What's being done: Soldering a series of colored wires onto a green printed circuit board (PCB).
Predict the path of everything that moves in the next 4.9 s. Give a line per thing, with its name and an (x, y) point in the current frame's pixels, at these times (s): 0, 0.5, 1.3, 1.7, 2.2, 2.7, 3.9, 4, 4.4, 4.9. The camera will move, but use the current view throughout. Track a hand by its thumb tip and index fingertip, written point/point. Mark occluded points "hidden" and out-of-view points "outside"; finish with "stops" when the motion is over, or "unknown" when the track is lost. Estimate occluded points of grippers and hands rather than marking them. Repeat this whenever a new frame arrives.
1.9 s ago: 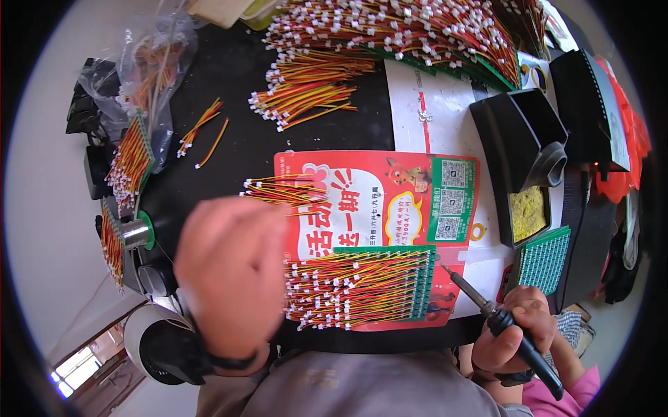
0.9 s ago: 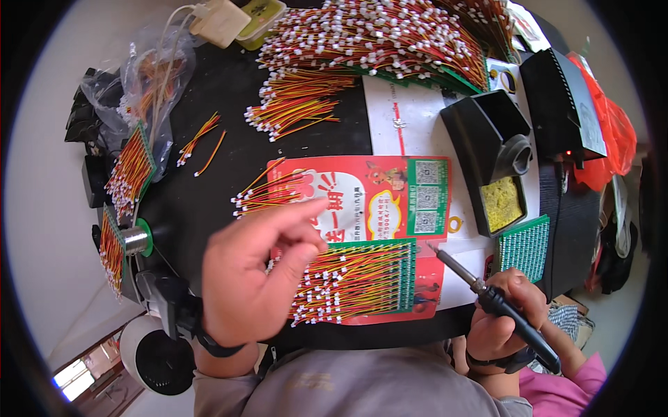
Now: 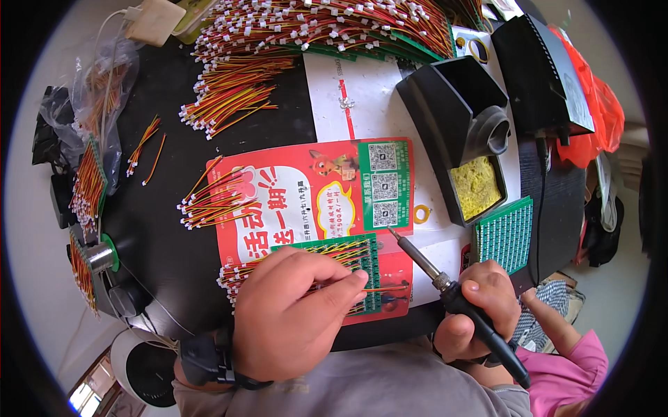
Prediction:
black soldering iron: (455, 298) (450, 309) (439, 309) (441, 310) (442, 310) (442, 311) (442, 313) (441, 312) (442, 313) (448, 315)
red and yellow wire with white plug: (371, 289) (351, 266) stops
left hand: (345, 296)/(361, 282) (328, 289)/(349, 271) (333, 284)/(343, 264) (335, 284)/(345, 265) (339, 285)/(345, 270) (340, 290)/(345, 274) (338, 289)/(343, 273) (338, 289)/(343, 273) (339, 289)/(345, 274) (331, 289)/(345, 273)
right hand: (424, 325)/(463, 284) (431, 322)/(461, 297) (416, 323)/(449, 296) (417, 326)/(450, 299) unknown

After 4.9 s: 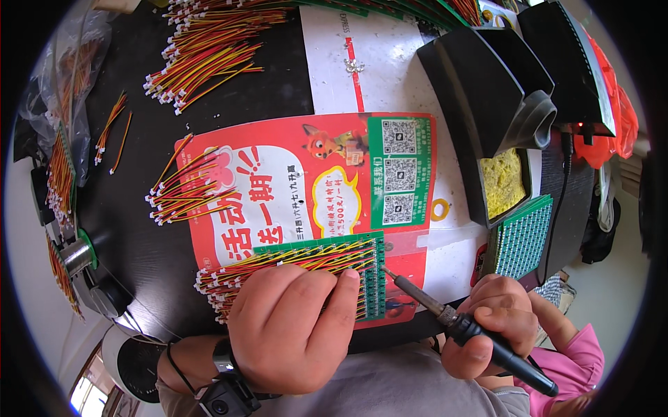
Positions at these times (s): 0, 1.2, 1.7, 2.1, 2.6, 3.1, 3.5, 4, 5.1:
black soldering iron: (461, 327) (481, 311) (480, 311) (480, 314) (480, 317) (480, 317) (472, 322) (451, 323) (456, 330)
red and yellow wire with white plug: hidden (191, 148) (167, 167) (241, 224) (266, 278) (295, 286) (356, 296) (349, 269) (351, 268)
left hand: (327, 293)/(343, 276) (176, 163)/(172, 154) (157, 195)/(150, 185) (250, 282)/(238, 202) (262, 276)/(272, 257) (296, 296)/(303, 271) (345, 311)/(367, 300) (336, 292)/(351, 275) (334, 292)/(353, 273)
right hand: (450, 346)/(480, 311) (490, 319)/(490, 291) (482, 323)/(494, 290) (480, 324)/(494, 293) (481, 330)/(497, 295) (482, 328)/(497, 299) (460, 324)/(487, 303) (431, 335)/(466, 311) (441, 346)/(472, 315)

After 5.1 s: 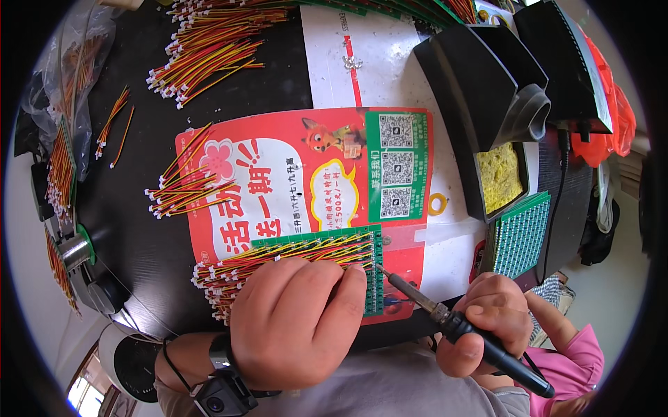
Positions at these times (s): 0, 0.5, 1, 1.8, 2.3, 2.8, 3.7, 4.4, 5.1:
black soldering iron: (455, 326) (453, 324) (449, 326) (450, 326) (447, 328) (447, 326) (459, 328) (459, 337) (550, 295)
left hand: (332, 289)/(351, 268) (343, 291)/(348, 286) (344, 290)/(347, 282) (343, 295)/(348, 279) (343, 296)/(345, 281) (341, 296)/(345, 280) (341, 296)/(345, 280) (325, 287)/(345, 272) (489, 289)/(522, 275)
right hand: (440, 343)/(471, 312) (436, 341)/(469, 311) (429, 339)/(463, 312) (435, 341)/(467, 313) (428, 343)/(462, 316) (432, 340)/(464, 314) (447, 355)/(478, 314) (430, 351)/(465, 331) (547, 291)/(558, 282)

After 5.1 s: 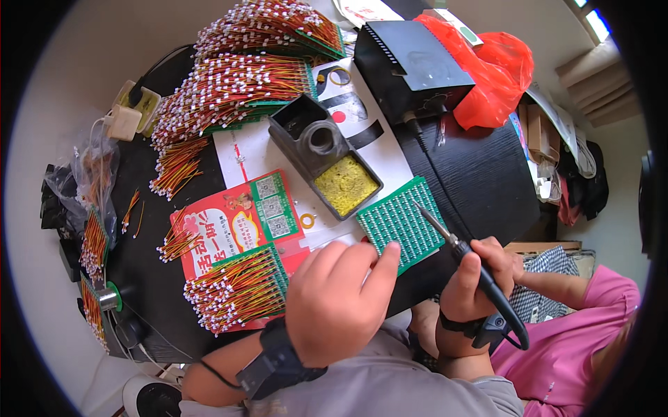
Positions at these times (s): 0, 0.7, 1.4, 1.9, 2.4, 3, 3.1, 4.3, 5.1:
black soldering iron: (468, 259) (467, 245) (472, 268) (476, 281) (482, 292) (432, 311) (422, 316) (356, 295) (349, 295)
red and yellow wire with white plug: hidden hidden hidden hidden hidden hidden hidden (178, 231) (162, 257)
left hand: (380, 269)/(393, 246) (402, 222)/(410, 207) (403, 236)/(416, 224) (405, 245)/(422, 233) (412, 260)/(431, 248) (170, 284)/(169, 276) (159, 277)/(156, 268) (162, 242)/(164, 225) (175, 285)/(167, 266)
right hand: (460, 255)/(474, 244) (461, 241)/(474, 231) (467, 263)/(480, 257) (474, 279)/(484, 271) (487, 288)/(494, 282) (429, 368)/(460, 301) (417, 374)/(448, 306) (352, 332)/(374, 280) (354, 356)/(362, 287)

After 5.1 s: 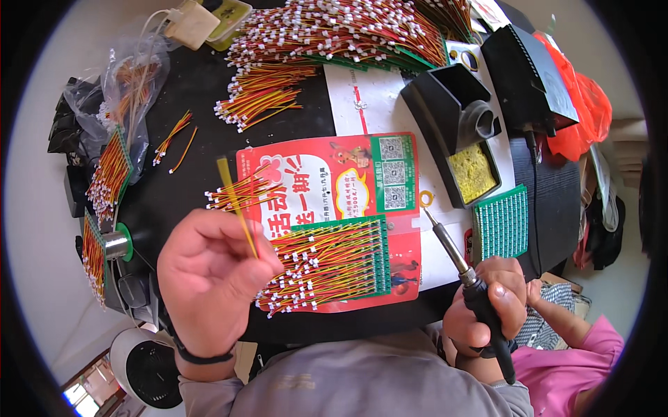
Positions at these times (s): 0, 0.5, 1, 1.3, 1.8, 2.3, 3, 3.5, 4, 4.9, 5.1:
black soldering iron: (476, 292) (475, 287) (461, 300) (457, 298) (446, 297) stops
red and yellow wire with white plug: (240, 214) (312, 276) (373, 291) (366, 270) (362, 263) stops
left hand: (259, 261)/(244, 229) (331, 281)/(336, 277) (357, 292)/(374, 278) (357, 284)/(367, 269) (352, 283)/(365, 265) unknown
right hand: (466, 354)/(494, 285) (446, 325)/(488, 271) (442, 322)/(474, 286) (452, 322)/(467, 288) (427, 311)/(457, 286) (423, 310)/(455, 285) (431, 315)/(459, 289) (429, 307)/(457, 286) (428, 307)/(455, 285) unknown

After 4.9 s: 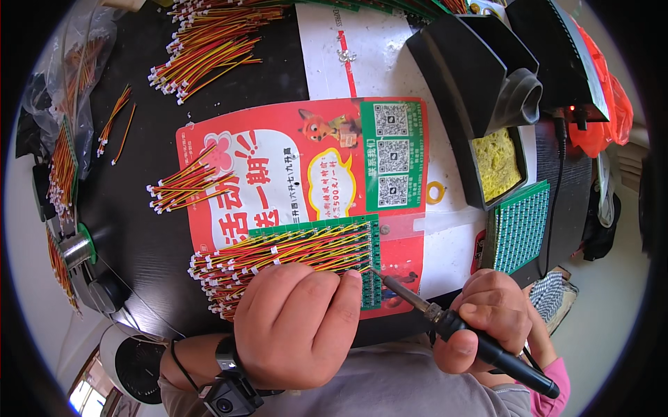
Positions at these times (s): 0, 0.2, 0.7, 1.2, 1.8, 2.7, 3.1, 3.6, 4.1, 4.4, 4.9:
black soldering iron: (449, 324) (449, 324) (454, 329) (477, 322) (579, 204) (487, 287) (493, 285) (522, 282) (468, 319) (465, 317) (461, 310)
red and yellow wire with white plug: hidden hidden hidden hidden hidden (191, 168) (158, 231) (352, 297) (286, 267) (284, 266) (332, 320)
left hand: (332, 288)/(346, 277) (332, 289)/(346, 277) (333, 290)/(344, 277) (338, 290)/(348, 274) (341, 290)/(352, 272) (157, 193)/(157, 182) (169, 266)/(164, 262) (337, 308)/(337, 299) (303, 308)/(290, 281) (304, 304)/(288, 271) (318, 314)/(324, 314)

